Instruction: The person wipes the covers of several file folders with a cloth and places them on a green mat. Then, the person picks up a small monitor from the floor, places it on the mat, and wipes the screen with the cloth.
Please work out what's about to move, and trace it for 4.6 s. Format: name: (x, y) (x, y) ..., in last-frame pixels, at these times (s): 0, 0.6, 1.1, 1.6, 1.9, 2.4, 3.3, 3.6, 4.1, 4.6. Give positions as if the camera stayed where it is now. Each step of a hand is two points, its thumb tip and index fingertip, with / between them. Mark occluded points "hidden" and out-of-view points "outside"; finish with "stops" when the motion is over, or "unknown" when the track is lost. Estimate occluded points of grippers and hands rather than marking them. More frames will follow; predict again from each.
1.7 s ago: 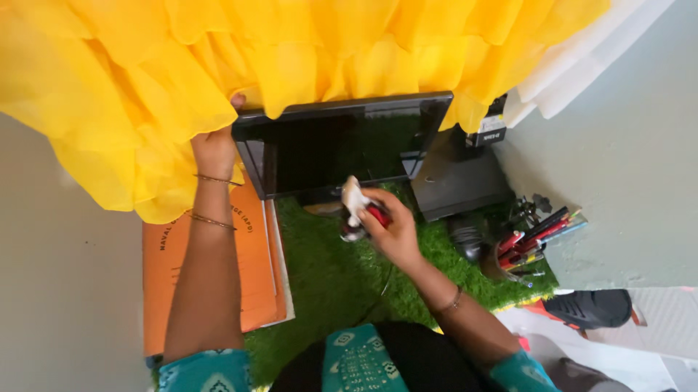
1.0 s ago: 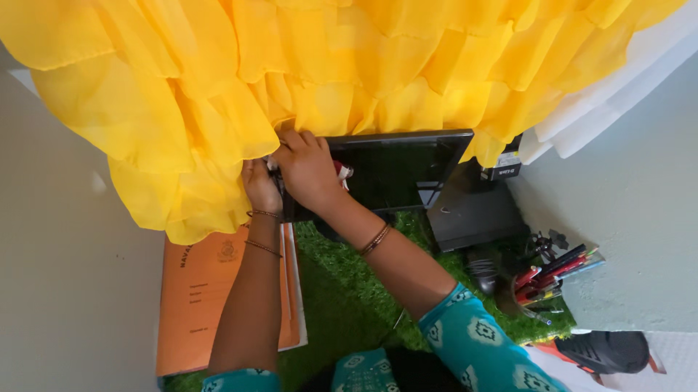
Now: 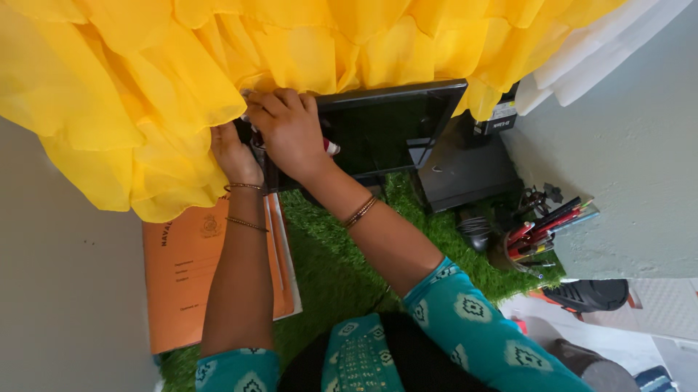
red and white patterned cloth: (300, 139) (307, 136) (311, 134) (316, 137) (316, 139) (330, 139) (341, 139) (345, 140) (352, 138) (355, 136)
left hand: (223, 115)/(226, 100) (219, 116)/(220, 101) (251, 124)/(251, 95) (256, 127)/(253, 103) (256, 122)/(255, 102) (266, 117)/(262, 103) (284, 130)/(284, 97) stops
right hand: (257, 124)/(249, 112) (268, 121)/(256, 107) (267, 122)/(261, 106) (283, 122)/(273, 102) (282, 123)/(273, 102) (294, 120)/(286, 99) (308, 120)/(300, 95) (317, 118)/(307, 97) (328, 115)/(318, 97) (329, 114)/(319, 95)

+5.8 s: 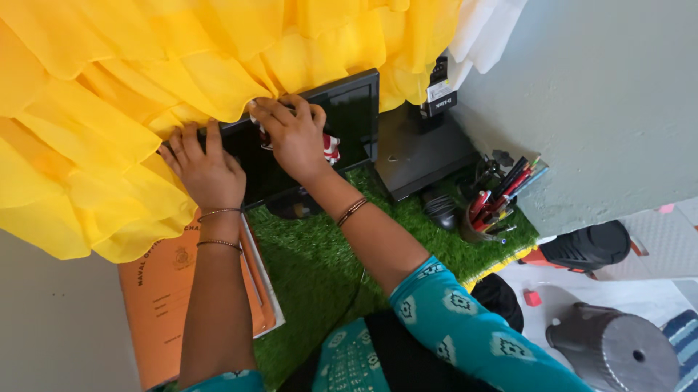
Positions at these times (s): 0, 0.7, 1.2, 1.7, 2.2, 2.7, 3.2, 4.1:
red and white patterned cloth: (299, 138) (309, 133) (312, 131) (318, 128) (329, 123) (334, 121) (342, 119) (358, 113)
left hand: (222, 153)/(212, 123) (218, 154)/(212, 124) (220, 153)/(210, 125) (272, 133)/(263, 100) (270, 140)/(261, 106) stops
right hand: (270, 124)/(252, 105) (282, 115)/(269, 103) (288, 112)/(275, 101) (295, 111)/(282, 96) (304, 107)/(292, 87) (313, 104)/(301, 86) (321, 99)/(311, 84) (340, 95)/(331, 79)

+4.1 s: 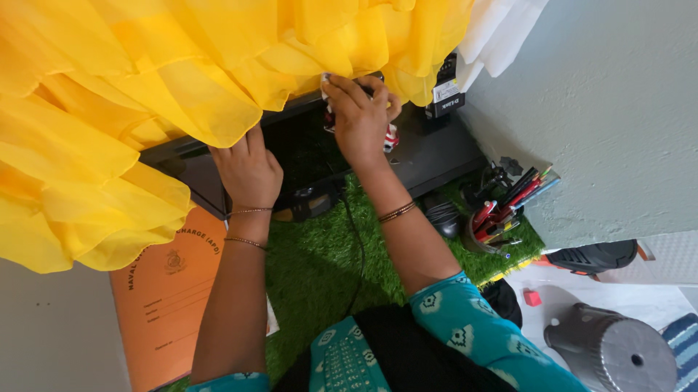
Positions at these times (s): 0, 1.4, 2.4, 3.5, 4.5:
red and white patterned cloth: (356, 120) (365, 112) (360, 138) (331, 131) (323, 135)
right hand: (337, 99)/(327, 83) (380, 85)/(386, 67) (376, 115)/(382, 103) (325, 109)/(333, 94) (316, 113)/(322, 97)

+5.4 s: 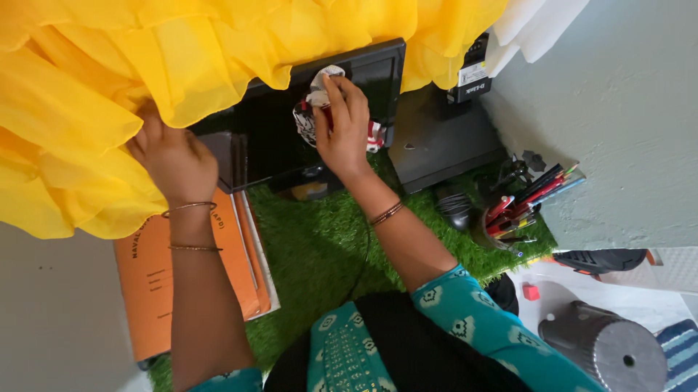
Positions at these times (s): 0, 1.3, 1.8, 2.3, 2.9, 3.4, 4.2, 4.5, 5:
small black monitor: (294, 125) (283, 130) (286, 129) (284, 130) (280, 130) (275, 129) (270, 134) stops
red and white patterned cloth: (327, 113) (299, 127) (284, 130) (269, 133) (255, 137) (247, 140) (248, 150) stops
left hand: (190, 136)/(182, 96) (181, 150)/(176, 104) (173, 147)/(159, 108) (170, 146)/(155, 113) (167, 146)/(151, 114) (156, 132)/(162, 131) (143, 133)/(162, 143) (140, 136)/(158, 143) (134, 134)/(153, 137)
right hand: (318, 110)/(326, 78) (260, 148)/(273, 97) (245, 153)/(257, 103) (230, 163)/(233, 112) (209, 173)/(202, 121) (190, 177)/(171, 134) (199, 191)/(178, 150) (198, 185)/(176, 147) (202, 190)/(180, 152)

